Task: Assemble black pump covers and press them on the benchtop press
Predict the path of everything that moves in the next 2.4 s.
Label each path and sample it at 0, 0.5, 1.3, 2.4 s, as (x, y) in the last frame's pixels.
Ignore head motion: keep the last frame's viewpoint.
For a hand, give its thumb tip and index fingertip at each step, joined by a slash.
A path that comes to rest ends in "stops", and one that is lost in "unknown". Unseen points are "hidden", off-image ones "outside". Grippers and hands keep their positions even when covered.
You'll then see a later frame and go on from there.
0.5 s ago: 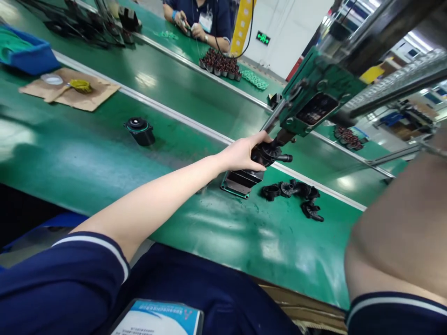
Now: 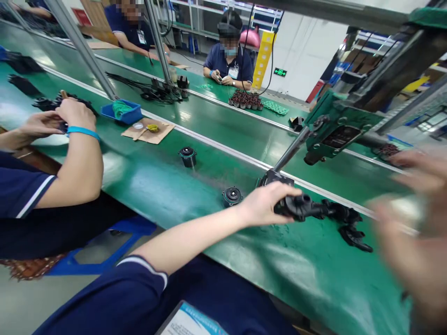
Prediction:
black pump body: (285, 206) (383, 281) outside outside
black pump cover: (302, 207) (411, 288) outside outside
black pump body: (233, 197) (245, 207) (265, 221) (257, 222)
black pump cover: (300, 209) (300, 209) (307, 211) (269, 212)
left hand: (292, 220)/(299, 194) (252, 222)/(259, 188) (263, 234)/(264, 207) (262, 238)/(264, 215)

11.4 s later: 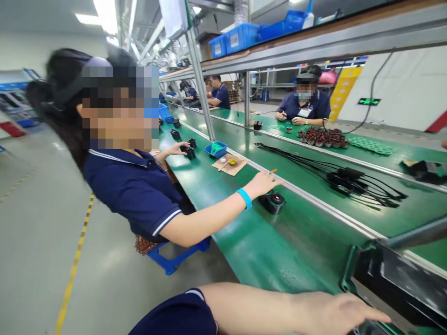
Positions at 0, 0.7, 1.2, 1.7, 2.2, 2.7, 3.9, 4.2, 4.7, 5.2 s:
black pump body: (367, 329) (374, 332) (379, 334) (385, 333) outside outside (229, 205) (231, 203) (238, 206) (223, 168)
black pump cover: hidden hidden outside outside outside outside (296, 263) hidden hidden hidden

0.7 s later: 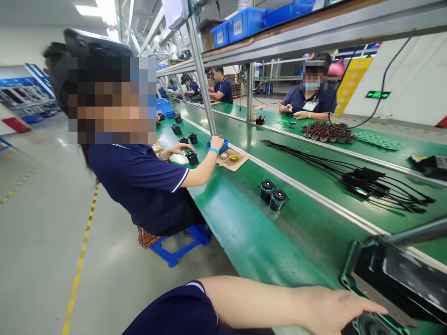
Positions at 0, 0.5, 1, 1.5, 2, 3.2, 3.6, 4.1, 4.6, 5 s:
black pump body: (374, 329) (379, 332) (386, 330) outside outside (229, 200) (231, 198) (238, 202) (223, 163) (221, 160)
black pump cover: hidden outside outside outside outside (296, 259) hidden hidden hidden hidden

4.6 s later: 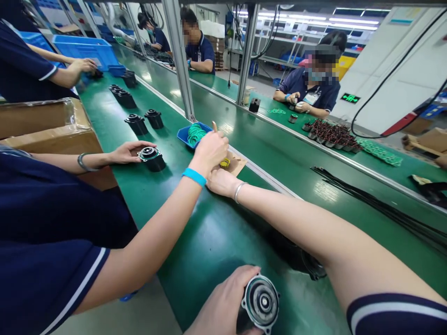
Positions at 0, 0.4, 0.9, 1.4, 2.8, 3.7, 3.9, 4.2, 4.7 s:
black pump body: (260, 303) (259, 302) (259, 303) (258, 300) (224, 302) (223, 301) (228, 302) (232, 306) (243, 323)
small wooden-handled brush: hidden hidden (225, 145) (226, 151) (239, 253) (241, 252) (254, 259) (272, 270) outside
left hand: (240, 150)/(240, 141) (205, 193)/(210, 177) (257, 303)/(246, 254) (215, 221)/(216, 202) outside/(217, 250) (216, 331)/(218, 251) (229, 326)/(215, 254) (241, 318)/(209, 264) (258, 322)/(212, 279)
right hand: (209, 179)/(204, 174) (204, 185)/(206, 175) (226, 135)/(225, 136) (227, 147)/(228, 148) (248, 243)/(251, 238) (244, 243)/(247, 242) (255, 253)/(256, 248) (277, 270)/(273, 262) outside/(312, 331)

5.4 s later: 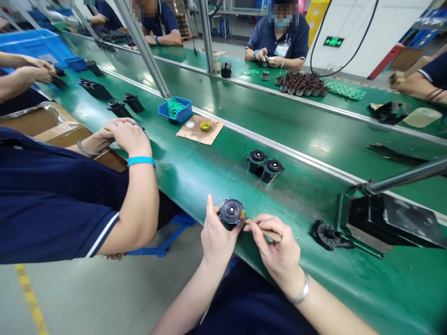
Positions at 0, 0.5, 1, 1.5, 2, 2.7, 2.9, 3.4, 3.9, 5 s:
black pump body: (230, 213) (235, 214) (233, 211) (233, 210) (231, 211) (281, 250) (312, 268) (347, 275) (368, 276) (356, 274)
black pump cover: (327, 236) (327, 236) (327, 236) hidden hidden (328, 231) (318, 236) (370, 270) (395, 277) (382, 280)
small wooden-handled brush: (261, 230) (242, 244) (287, 142) (201, 133) (201, 141) (207, 137) stops
left hand: (241, 218)/(206, 196) (250, 219)/(204, 201) (244, 216)/(206, 193) (235, 218)/(215, 193) (234, 218)/(216, 194) (280, 261)/(280, 220) (312, 282)/(318, 237) (354, 298)/(347, 244) (383, 306)/(366, 250) (380, 303)/(370, 257)
right hand: (254, 228)/(261, 227) (240, 251)/(242, 252) (264, 158)/(268, 145) (195, 149)/(194, 139) (197, 144)/(198, 136) (343, 246)/(340, 227) (333, 250)/(327, 237) (391, 279)/(380, 265) (429, 290)/(414, 274) (395, 291)/(399, 275)

